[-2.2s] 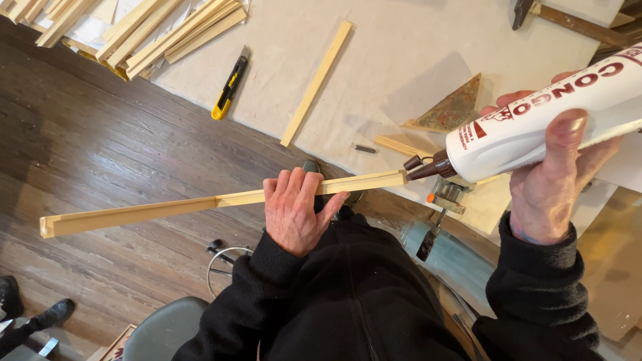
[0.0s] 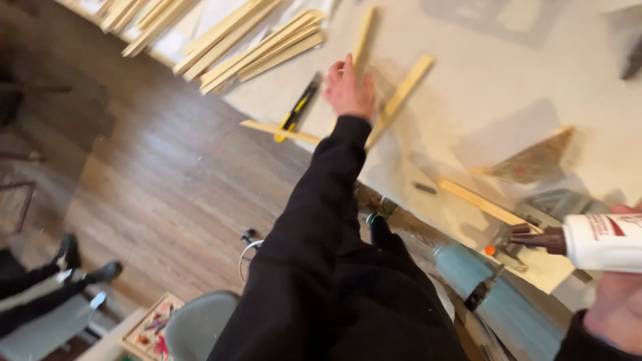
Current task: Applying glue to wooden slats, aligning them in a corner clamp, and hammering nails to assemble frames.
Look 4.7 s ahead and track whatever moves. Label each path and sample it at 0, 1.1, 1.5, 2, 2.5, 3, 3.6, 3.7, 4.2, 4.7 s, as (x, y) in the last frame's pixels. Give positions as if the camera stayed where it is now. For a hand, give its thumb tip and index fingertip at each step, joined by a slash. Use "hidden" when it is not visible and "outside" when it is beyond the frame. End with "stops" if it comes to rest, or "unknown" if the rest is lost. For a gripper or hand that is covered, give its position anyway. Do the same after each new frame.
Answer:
white glue bottle with brown nozzle: (607, 242) (570, 198) (581, 225) (600, 222) (590, 215) (579, 203) (391, 229) (392, 225) (394, 218) (443, 68)
L-shaped wooden frame half: (348, 88) (344, 103) stops
L-shaped wooden frame half: (389, 113) (258, 215) (247, 233) (264, 269) (259, 266) (266, 259) (341, 224) (340, 224) (345, 220) (288, 244)
left hand: (369, 76)/(350, 56) (298, 199)/(304, 181) (312, 199)/(308, 192) (362, 238)/(345, 212) (363, 239)/(346, 211) (378, 236)/(360, 216) (425, 211)/(423, 183) (423, 209)/(422, 182) (433, 220)/(431, 192) (375, 222)/(360, 213)
right hand: outside (579, 219)/(593, 163) (617, 247)/(618, 190) (627, 257)/(637, 191) (626, 245)/(621, 188) outside/(621, 177) (413, 264)/(413, 190) (411, 259)/(413, 191) (409, 253)/(418, 177) unknown

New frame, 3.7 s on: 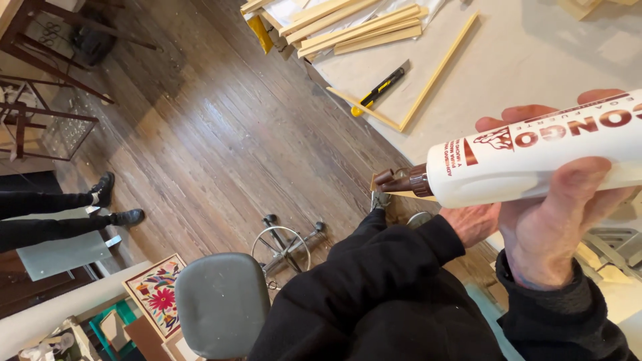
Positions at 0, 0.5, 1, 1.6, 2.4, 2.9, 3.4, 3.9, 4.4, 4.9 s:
white glue bottle with brown nozzle: (542, 150) (549, 142) (588, 55) (608, 10) (590, 20) stops
L-shaped wooden frame half: (409, 195) (415, 193) (366, 189) (328, 178) (347, 151) (398, 176) (407, 194) (410, 199) (413, 196) (414, 194)
left hand: (499, 204)/(507, 177) (506, 218)/(514, 189) (450, 199)/(438, 185) (412, 172)/(397, 162) (444, 176)/(430, 158) (498, 219)/(481, 195) (518, 247)/(495, 219) (520, 253)/(499, 222) (524, 252)/(503, 220) (527, 252)/(506, 222)
right hand: (570, 174)/(574, 123) (576, 162)/(586, 110) unknown

